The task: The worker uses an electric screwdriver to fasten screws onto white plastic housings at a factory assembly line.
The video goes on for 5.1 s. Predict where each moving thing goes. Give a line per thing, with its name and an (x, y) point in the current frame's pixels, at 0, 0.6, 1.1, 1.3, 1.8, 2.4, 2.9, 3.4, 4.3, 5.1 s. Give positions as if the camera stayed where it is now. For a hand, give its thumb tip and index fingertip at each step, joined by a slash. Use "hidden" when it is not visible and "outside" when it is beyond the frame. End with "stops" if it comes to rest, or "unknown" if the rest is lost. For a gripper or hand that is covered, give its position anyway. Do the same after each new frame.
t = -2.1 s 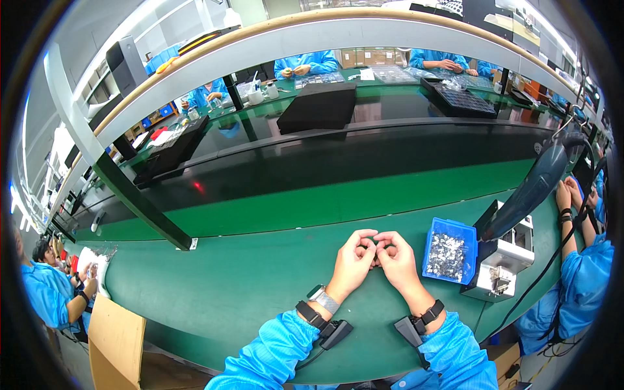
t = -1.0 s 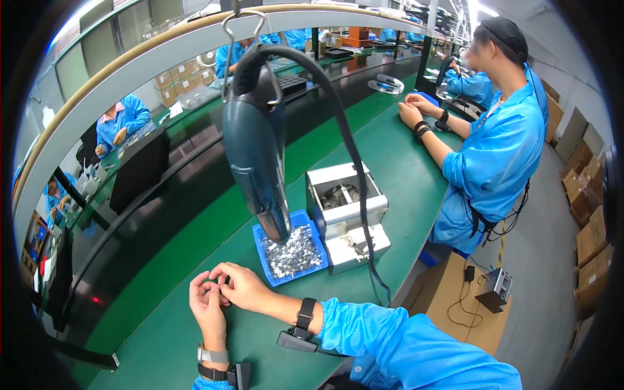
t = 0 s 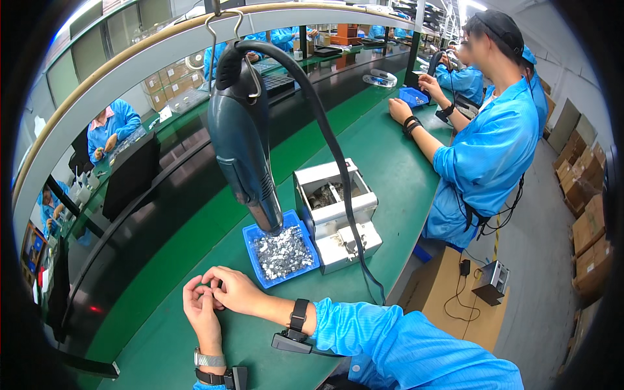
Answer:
left hand: (208, 289)/(200, 278) (207, 288)/(200, 278) (207, 288)/(200, 278) (206, 288)/(200, 278) (207, 288)/(201, 278) (207, 287)/(201, 278) (207, 288)/(200, 278) (208, 287)/(201, 277) (208, 288)/(202, 277) (222, 279)/(220, 269)

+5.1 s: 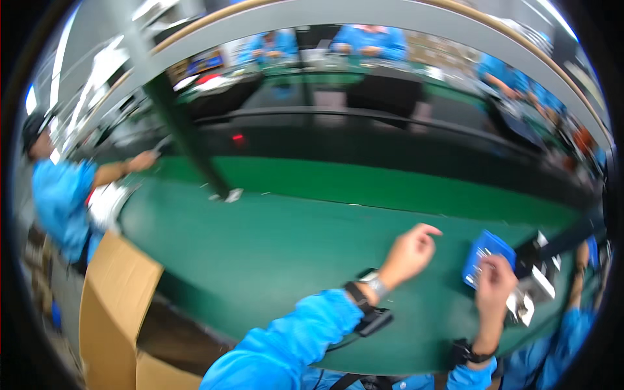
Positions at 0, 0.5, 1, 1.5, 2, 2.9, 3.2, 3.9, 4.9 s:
left hand: (429, 242)/(433, 234) (432, 242)/(437, 235) (423, 245)/(429, 234) (421, 246)/(429, 239) (409, 230)/(411, 221) (412, 234)/(412, 223) stops
right hand: (484, 265)/(481, 261) (484, 272)/(485, 266) (480, 265)/(479, 260) (478, 267)/(478, 261) (418, 239)/(415, 235) (416, 241)/(417, 230) (416, 242)/(417, 230) (419, 240)/(417, 233) (418, 240)/(415, 235)

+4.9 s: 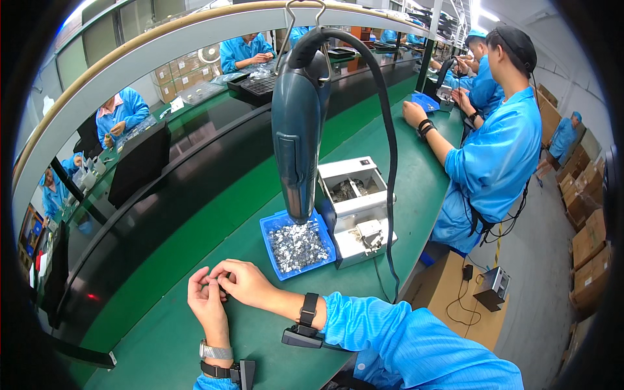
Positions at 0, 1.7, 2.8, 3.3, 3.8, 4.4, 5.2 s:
left hand: (213, 279)/(207, 270) (214, 278)/(209, 268) (210, 277)/(210, 269) (211, 277)/(209, 269) (227, 272)/(221, 261) stops
right hand: (221, 277)/(216, 276) (222, 275)/(216, 273) (220, 274)/(215, 272) (222, 281)/(216, 275) (234, 269)/(230, 262) (239, 258)/(236, 253) (240, 258)/(236, 253)

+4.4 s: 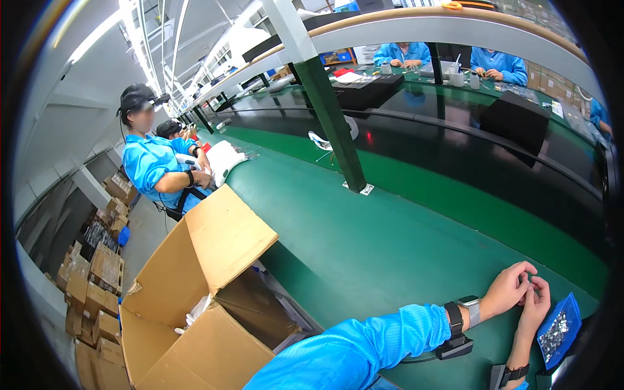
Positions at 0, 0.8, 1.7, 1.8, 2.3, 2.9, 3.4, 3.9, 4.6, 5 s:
curved white plastic housing with wires: (351, 132) (351, 132) (351, 132) (351, 132) (351, 132) (351, 132) (438, 156) hidden (564, 338) (559, 343)
small metal clip: hidden hidden hidden hidden hidden hidden hidden (549, 290) (528, 367) (521, 373)
left hand: (526, 283)/(531, 272) (527, 283)/(532, 273) (528, 277)/(532, 273) (529, 277)/(533, 273) (528, 278)/(532, 274) (471, 188)/(474, 173) (424, 168)/(413, 164) (519, 232)/(517, 249) (515, 374)/(537, 347) (517, 372)/(535, 354)
right hand: (531, 285)/(533, 279) (533, 286)/(534, 280) (531, 287)/(533, 280) (531, 287)/(533, 280) (531, 287)/(532, 280) (527, 288)/(529, 283) (524, 290)/(527, 280) (547, 297)/(555, 285) (527, 370)/(538, 367) outside/(527, 378)

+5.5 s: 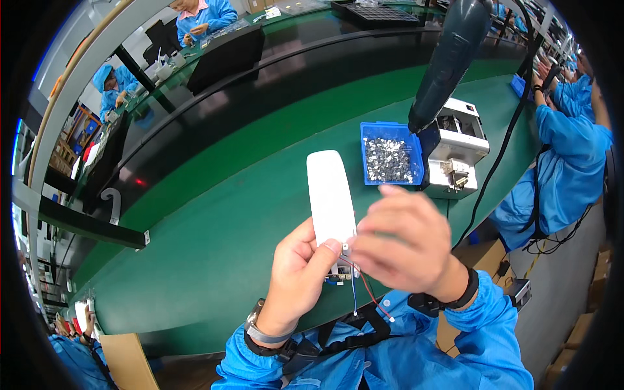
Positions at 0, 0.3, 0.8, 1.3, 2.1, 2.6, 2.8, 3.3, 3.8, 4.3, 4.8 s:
dark electric screwdriver: (449, 60) (454, 62) (528, 138) (513, 158) (517, 92) (480, 100) (484, 109) (480, 188) (427, 117) (527, 149) (511, 153)
curved white plastic housing with wires: (331, 207) (345, 213) (368, 183) (362, 181) (355, 228) (316, 254) (313, 259) (285, 316) (287, 314) (378, 191) (378, 179)
left hand: (334, 237)/(342, 211) (341, 237)/(353, 216) (334, 210)/(339, 190) (339, 207)/(337, 188) (348, 206)/(356, 185) (347, 207)/(355, 184) (346, 206)/(354, 184) (347, 207)/(358, 185) (348, 204)/(359, 180) (361, 229)/(341, 191) (357, 232)/(351, 198)
right hand: (362, 252)/(362, 229) (501, 57)/(470, 17) (508, 121)/(515, 104) (492, 145)/(507, 126) unknown

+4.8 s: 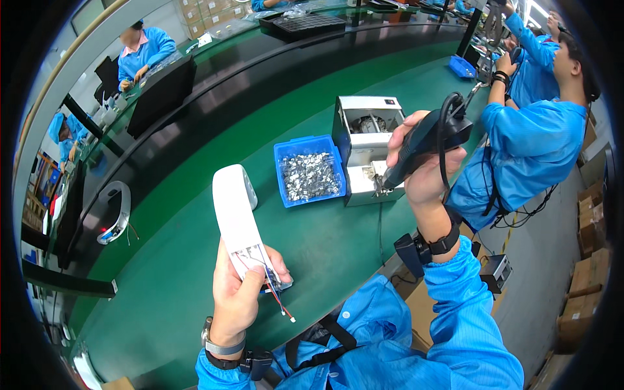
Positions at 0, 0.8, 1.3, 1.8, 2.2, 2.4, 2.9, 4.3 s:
dark electric screwdriver: (425, 144) (424, 137) (436, 106) (377, 140) (360, 238) (340, 233) (261, 189) (236, 132)
curved white plastic housing with wires: (237, 220) (242, 219) (262, 211) (258, 211) (251, 213) (250, 215) (243, 216) (267, 127)
curved white plastic housing with wires: (124, 212) (124, 212) (124, 212) (124, 212) (124, 212) (124, 212) (124, 212) (182, 147)
left hand: (261, 262)/(253, 230) (264, 259)/(259, 229) (278, 263)/(277, 217) (273, 269)/(269, 215) (265, 257)/(267, 229) (265, 262)/(261, 238) (265, 277)/(250, 243) (193, 150)/(183, 152)
right hand: (470, 157)/(404, 121) (469, 147)/(405, 116) (571, 125)/(373, 23) (558, 224)/(180, 110) outside/(150, 245) outside/(113, 233) outside/(95, 243) (268, 216)/(266, 211)

